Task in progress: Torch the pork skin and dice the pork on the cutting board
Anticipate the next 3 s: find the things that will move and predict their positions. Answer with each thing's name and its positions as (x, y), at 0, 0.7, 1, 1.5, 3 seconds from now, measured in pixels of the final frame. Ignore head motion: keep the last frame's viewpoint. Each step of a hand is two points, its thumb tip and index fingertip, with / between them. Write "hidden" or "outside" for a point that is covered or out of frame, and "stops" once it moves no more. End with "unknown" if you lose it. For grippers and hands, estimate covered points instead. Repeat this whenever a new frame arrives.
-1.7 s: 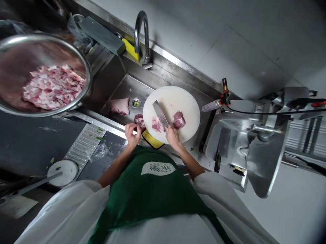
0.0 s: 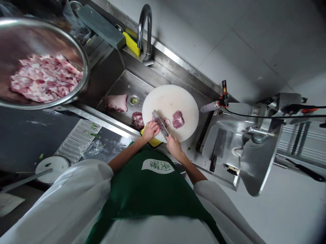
steel cleaver: (160, 124) (163, 130) (156, 111) (175, 116) (166, 124)
flat fatty pork slice: (158, 126) (155, 127) (154, 126) (163, 120) (158, 127)
left hand: (159, 128)/(160, 128) (156, 128)/(157, 128) (153, 132)/(156, 129) (165, 121)/(164, 120) (153, 127)/(152, 129)
right hand: (168, 138)/(168, 137) (168, 141)/(168, 142) (162, 124)/(163, 123) (178, 128)/(179, 128) (171, 138)/(171, 137)

